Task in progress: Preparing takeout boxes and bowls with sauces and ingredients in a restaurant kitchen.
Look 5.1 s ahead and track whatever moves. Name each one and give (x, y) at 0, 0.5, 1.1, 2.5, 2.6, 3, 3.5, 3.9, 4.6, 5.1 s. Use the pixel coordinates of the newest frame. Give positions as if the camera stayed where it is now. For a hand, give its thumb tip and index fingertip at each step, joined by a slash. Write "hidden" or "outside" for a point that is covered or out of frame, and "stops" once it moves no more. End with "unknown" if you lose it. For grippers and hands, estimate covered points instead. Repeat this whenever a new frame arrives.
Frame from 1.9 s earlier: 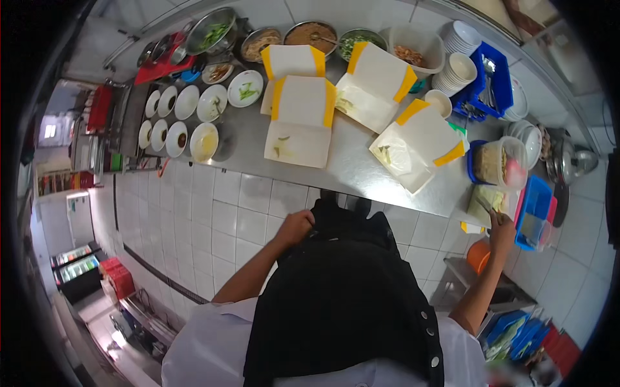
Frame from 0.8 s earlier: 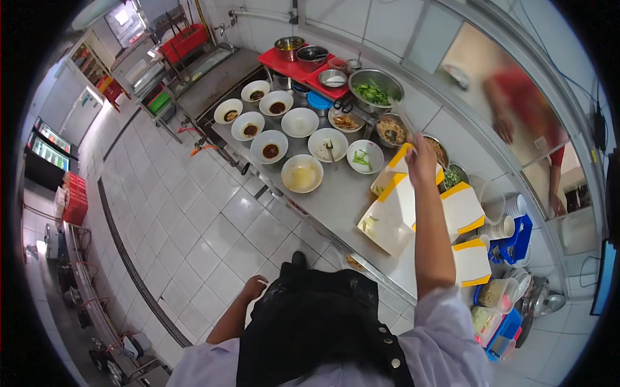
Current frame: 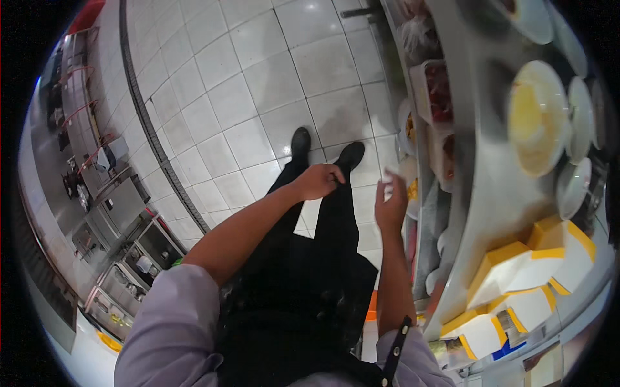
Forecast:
bunch of orange sauce packets: hidden hidden hidden hidden hidden hidden (411, 175) (407, 203) (492, 278) (492, 268)
bunch of red sauce packets: hidden hidden hidden hidden hidden hidden (415, 125) (376, 148) (365, 254) (439, 289)
left hand: (333, 184)/(340, 183) (408, 126)/(421, 122) (432, 83)/(442, 76) (404, 95)/(420, 93) (401, 96)/(415, 95) (410, 126)/(424, 127) (392, 134)/(403, 129) (354, 160)/(368, 157) (356, 267)/(362, 260) (428, 298)/(430, 291)
right hand: (383, 181)/(387, 171) (442, 154)/(452, 148) (422, 129)/(435, 127) (418, 161)/(425, 155) (419, 163)/(426, 157) (419, 166)/(425, 160) (398, 171)/(405, 169) (393, 196)/(401, 203) (490, 267)/(493, 278) (495, 263)/(497, 264)

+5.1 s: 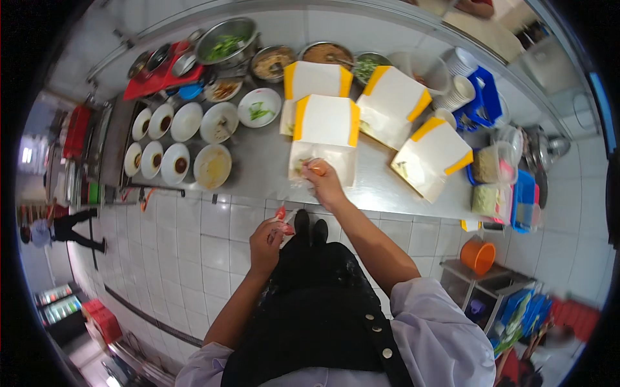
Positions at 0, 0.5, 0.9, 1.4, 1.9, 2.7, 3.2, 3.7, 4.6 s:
white and yellow takeout box: (325, 140) (325, 140) (325, 140) (325, 140) (325, 140) (325, 140) (325, 140) (327, 145) (325, 166)
bunch of orange sauce packets: (311, 170) (381, 167) (416, 170) (349, 170) (309, 171) (347, 146) (368, 134) (344, 132) (295, 132)
bunch of red sauce packets: (282, 222) (291, 187) (283, 172) (282, 172) (270, 166) (265, 155) (266, 152) (268, 154) (265, 142)
left hand: (283, 230)/(284, 227) (290, 193)/(294, 192) (284, 179)/(287, 181) (284, 179)/(287, 179) (273, 171)/(274, 171) (268, 161)/(270, 161) (267, 157)/(269, 158) (271, 159)/(272, 159) (266, 142)/(269, 142)
right hand: (303, 170)/(308, 167) (383, 157)/(386, 157) (415, 162)/(417, 162) (344, 173)/(347, 173) (313, 171)/(317, 163) (319, 167)/(319, 168) (372, 121)/(371, 117) (322, 101)/(323, 99) (298, 142)/(292, 131)

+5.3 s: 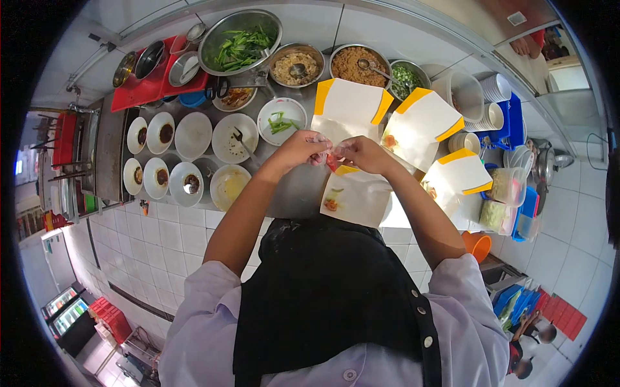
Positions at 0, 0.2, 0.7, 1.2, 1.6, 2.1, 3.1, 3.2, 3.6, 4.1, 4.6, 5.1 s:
bunch of red sauce packets: (325, 156) (329, 151) (333, 141) (327, 135) (334, 188) (319, 206) (430, 209) (434, 204) (430, 196) (424, 187) (420, 180) (422, 180)
left hand: (329, 146)/(331, 146) (328, 146)/(330, 141) (338, 142)/(340, 132) (334, 136)/(337, 128) (342, 193)/(344, 188) (321, 206)/(311, 202) (439, 215)/(430, 193) (441, 216)/(437, 191) (479, 238)/(499, 223) (499, 251)/(510, 241) (338, 249)/(325, 247) (315, 240)/(310, 238)
right hand: (337, 152)/(335, 157) (335, 152)/(334, 152) (352, 124)/(343, 130) (409, 123)/(404, 129) (410, 148)/(409, 147) (437, 194)/(434, 189) (427, 214)/(419, 210) (429, 211)/(420, 207) (420, 187)/(418, 182) (427, 190)/(430, 185) (421, 185)/(427, 185) (422, 181)/(427, 184)

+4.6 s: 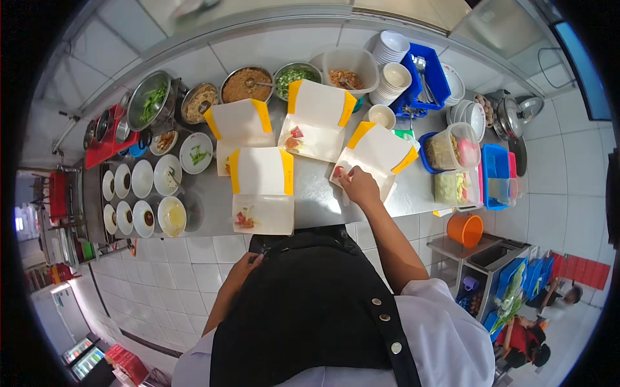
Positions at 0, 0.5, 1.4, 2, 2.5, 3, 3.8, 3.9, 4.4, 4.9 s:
white and yellow takeout box: (263, 192) (263, 192) (256, 186) (250, 182) stops
steel pot of oil: (91, 134) (91, 134) (91, 134) (91, 134) (91, 134) (91, 134) (97, 131) (99, 129) (89, 134) (86, 169)
small metal ladle: hidden hidden hidden hidden hidden hidden (102, 126) (102, 126) (93, 131) (86, 173)
left hand: (262, 256)/(258, 257) (256, 254)/(256, 253) (273, 299)/(281, 301) (271, 299)/(267, 300) (235, 333)/(245, 332) (95, 202)/(99, 202) (95, 136)/(101, 140) (95, 135)/(101, 139) (83, 139)/(89, 144) (82, 175)/(88, 181)
right hand: (342, 177)/(354, 176) (346, 173)/(355, 175) (278, 167)/(280, 165) (278, 211)/(275, 203) (262, 281)/(268, 275) (194, 266)/(197, 261) (163, 250)/(170, 249) (161, 250)/(167, 248) (151, 237)/(157, 234) (106, 193)/(115, 179)

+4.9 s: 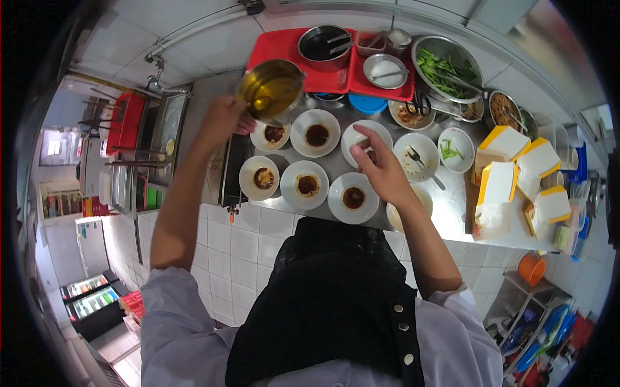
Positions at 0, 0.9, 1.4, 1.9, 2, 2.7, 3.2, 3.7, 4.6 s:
steel pot of oil: (271, 90) (335, 165) (321, 156) (318, 154) (318, 153) (273, 77) (277, 53) stops
small metal ladle: (270, 97) (347, 159) (371, 133) (383, 129) (356, 137) (277, 85) (279, 57) stops
left hand: (244, 98)/(249, 111) (317, 174)/(318, 182) (304, 167)/(306, 177) (301, 165)/(304, 174) (301, 164)/(304, 174) (249, 86)/(255, 98) (260, 59)/(262, 71) (251, 57)/(253, 71) (389, 235)/(389, 233)
right hand: (352, 150)/(356, 133) (379, 142)/(372, 145) (409, 135)/(401, 131) (414, 153)/(409, 144) (397, 142)/(388, 138) (306, 66)/(308, 64) (348, 39)/(353, 36) (440, 179)/(443, 182) (436, 169)/(437, 172)

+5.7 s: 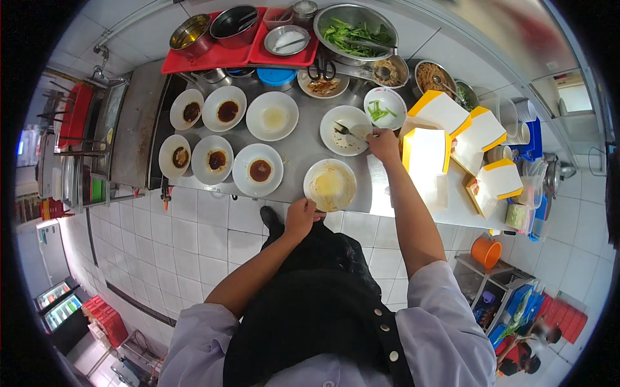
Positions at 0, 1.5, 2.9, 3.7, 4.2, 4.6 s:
sauce-smeared white bowl: (329, 185) (320, 181) hidden (330, 168) stops
white bowl with dark specks: (346, 131) (363, 141) hidden hidden (391, 133) (391, 133)
metal fork: (352, 134) (366, 144) hidden hidden hidden hidden
left hand: (313, 199)/(317, 208) (303, 195)/(310, 203) (321, 349)/(319, 353) (301, 342)/(298, 349) (273, 294)/(273, 297) (292, 211)/(288, 205)
right hand: (369, 135)/(369, 134) (384, 150)/(389, 150) (347, 321)/(352, 317) (300, 169)/(305, 158) (311, 152)/(316, 144) (310, 155)/(315, 147)

